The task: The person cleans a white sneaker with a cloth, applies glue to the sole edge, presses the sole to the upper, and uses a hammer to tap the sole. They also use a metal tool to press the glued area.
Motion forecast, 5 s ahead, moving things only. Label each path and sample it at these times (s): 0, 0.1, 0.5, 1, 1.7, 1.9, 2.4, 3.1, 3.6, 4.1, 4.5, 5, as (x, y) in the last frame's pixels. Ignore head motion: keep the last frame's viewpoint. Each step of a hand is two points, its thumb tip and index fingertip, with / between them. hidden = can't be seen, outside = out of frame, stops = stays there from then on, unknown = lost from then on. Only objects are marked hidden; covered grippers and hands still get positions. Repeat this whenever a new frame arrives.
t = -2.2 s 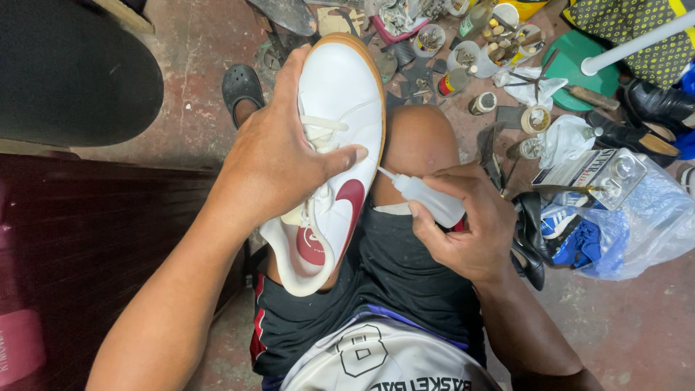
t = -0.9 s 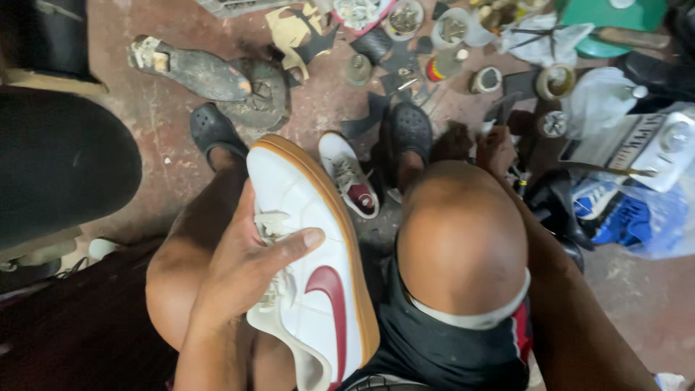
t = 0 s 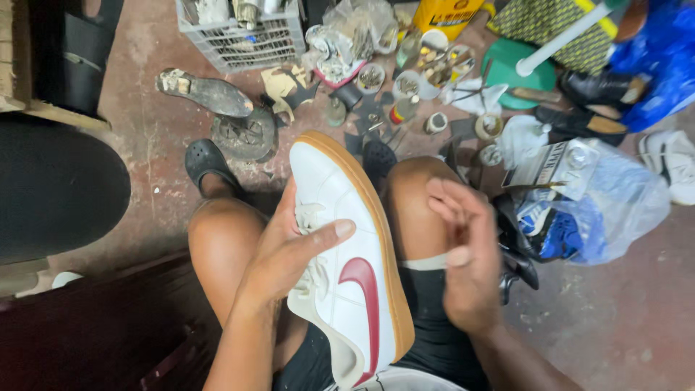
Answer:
white sneaker with red swoosh: (350, 255) (356, 276) (339, 285) (327, 260) (322, 260) (332, 262) (322, 216) (212, 161) (211, 160) (205, 158) (233, 153) (227, 163)
left hand: (348, 229)/(331, 164) (355, 247)/(331, 172) (287, 267)/(224, 207) (249, 306)/(250, 318) (251, 297)/(309, 252) (259, 300)/(313, 249) (275, 302)/(309, 211) (177, 236)/(210, 157) (112, 220)/(183, 145) (129, 231)/(189, 151) (174, 213)/(221, 150) (150, 236)/(222, 151)
right hand: (469, 256)/(462, 191) (471, 268)/(436, 189) (389, 251)/(326, 259) (370, 266)/(330, 251) (395, 236)/(344, 212) (383, 221)/(338, 207) (383, 178)/(324, 166) (250, 112)/(231, 107) (250, 106)/(225, 118) (228, 126)/(214, 102) (267, 79)/(226, 90) (260, 102)/(242, 92)

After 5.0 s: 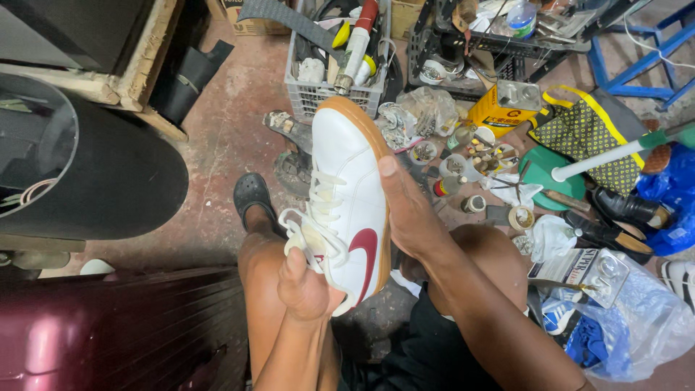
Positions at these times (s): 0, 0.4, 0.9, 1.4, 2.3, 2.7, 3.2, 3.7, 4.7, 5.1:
white sneaker with red swoosh: (347, 204) (345, 208) (342, 209) (336, 206) (329, 198) (330, 199) (333, 206) (337, 196) (341, 210) (340, 216)
left hand: (291, 252)/(342, 194) (296, 260)/(337, 198) (272, 232)/(328, 188) (284, 248)/(327, 195) (315, 264)/(327, 196) (320, 263)/(328, 198) (291, 249)/(324, 197) (338, 269)/(335, 204) (286, 258)/(337, 199) (299, 258)/(339, 207)
right hand: (390, 163)/(361, 150) (385, 169)/(360, 148) (385, 162)/(344, 161) (380, 165)/(347, 157) (376, 186)/(368, 159) (375, 186)/(367, 159) (382, 188)/(371, 161) (384, 190)/(377, 155) (381, 184)/(371, 165) (376, 187)/(371, 171)

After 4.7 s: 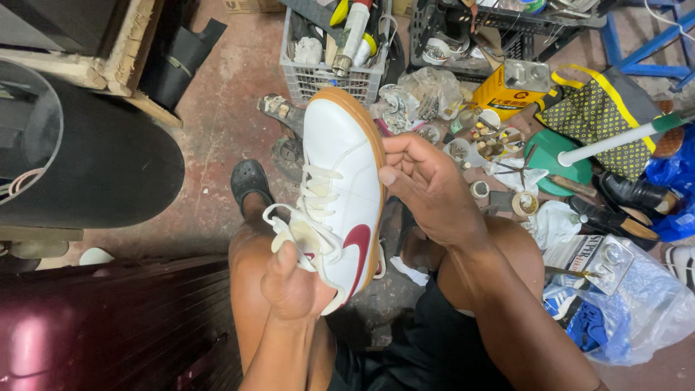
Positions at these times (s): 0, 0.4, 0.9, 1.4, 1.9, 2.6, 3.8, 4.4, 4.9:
white sneaker with red swoosh: (340, 198) (339, 204) (337, 197) (334, 197) (328, 202) (325, 191) (340, 205) (424, 117) (478, 117)
metal cobbler's shoe last stand: (286, 128) (286, 128) (286, 128) (286, 128) (286, 128) (286, 128) (286, 128) (286, 128) (313, 149)
left hand: (282, 249)/(335, 185) (297, 248)/(339, 194) (290, 246)/(336, 188) (275, 240)/(328, 182) (306, 251)/(327, 192) (345, 261)/(335, 196) (256, 215)/(326, 178) (361, 204)/(374, 164) (298, 124)/(282, 84)
right hand: (382, 170)/(371, 150) (377, 173)/(371, 156) (376, 171)/(369, 153) (373, 175)/(363, 150) (374, 170)/(357, 155) (375, 176)/(365, 152) (387, 187)/(355, 185) (476, 112)/(421, 97) (536, 101)/(485, 71)

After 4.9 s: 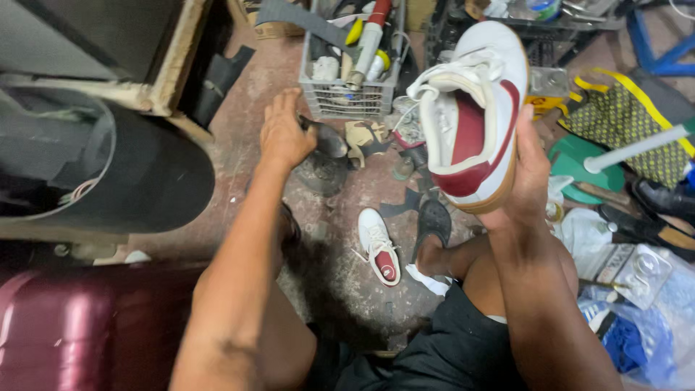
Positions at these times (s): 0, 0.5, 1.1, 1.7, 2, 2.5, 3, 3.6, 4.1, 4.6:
white sneaker with red swoosh: (476, 117) (468, 124) (405, 119) (382, 112) (360, 121) (342, 157) (344, 145) (341, 148) (340, 174) (341, 197)
metal cobbler's shoe last stand: (323, 150) (329, 155) (320, 173) (322, 187) (323, 216) stops
left hand: (311, 128)/(296, 90) (326, 157)/(316, 122) (334, 153)/(298, 159) (323, 144)/(313, 139) (320, 150)/(308, 140) (316, 179)/(309, 178) (318, 170)/(314, 166) (300, 169)/(306, 171) (336, 110)/(326, 105) (349, 139)/(325, 116)
right hand: (532, 101)/(483, 73) (516, 119)/(478, 108) (424, 126)/(415, 107) (389, 101)/(397, 95) (368, 113)/(366, 111) (354, 155)/(350, 150) (365, 144)/(354, 141) (360, 145)/(351, 138) (356, 178)/(353, 166) (353, 185)/(349, 175)

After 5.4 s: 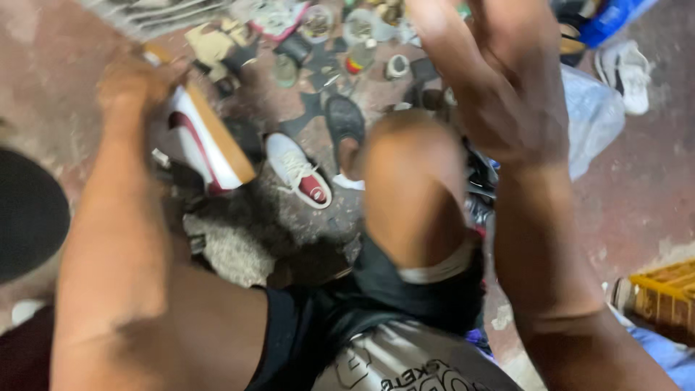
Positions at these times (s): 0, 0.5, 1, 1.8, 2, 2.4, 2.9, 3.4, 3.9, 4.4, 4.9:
white sneaker with red swoosh: (201, 130) (183, 128) (164, 126) (187, 106) (196, 101) (192, 87) (202, 87) (200, 82) (202, 95) (205, 93) (220, 107)
wooden-handled hammer: hidden hidden hidden hidden hidden hidden (480, 132) outside (192, 46) (240, 40) (208, 25)
right hand: (418, 53)/(412, 35) (441, 220)/(446, 219) (399, 169)/(397, 160) (400, 171)/(406, 157) (413, 173)/(416, 165) (434, 169)/(434, 163) (486, 111)/(482, 111) (302, 12)/outside (197, 63)/(200, 52) (217, 25)/(224, 13) (192, 41)/(194, 29)

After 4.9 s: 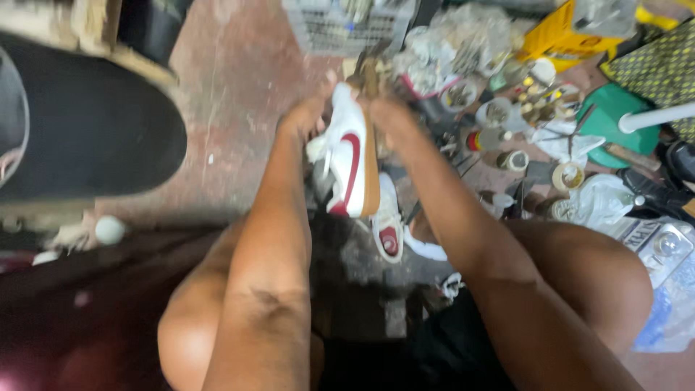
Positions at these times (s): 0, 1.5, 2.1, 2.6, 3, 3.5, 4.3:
white sneaker with red swoosh: (350, 152) (375, 153) (366, 154) (370, 153) (374, 100) (428, 137) (376, 256)
wooden-handled hammer: (371, 85) (393, 90) (404, 78) (418, 88) (483, 85) (496, 143) (441, 255)
left hand: (331, 71)/(334, 108) (338, 81)/(345, 113) (338, 86)/(347, 114) (345, 88)/(348, 120) (340, 31)/(354, 46) (437, 12)/(423, 26) (339, 278)/(358, 240)
right hand: (355, 94)/(357, 83) (405, 115)/(401, 126) (404, 102)/(398, 114) (420, 109)/(421, 129) (457, 85)/(459, 92) (475, 164)/(464, 125) (412, 270)/(392, 230)

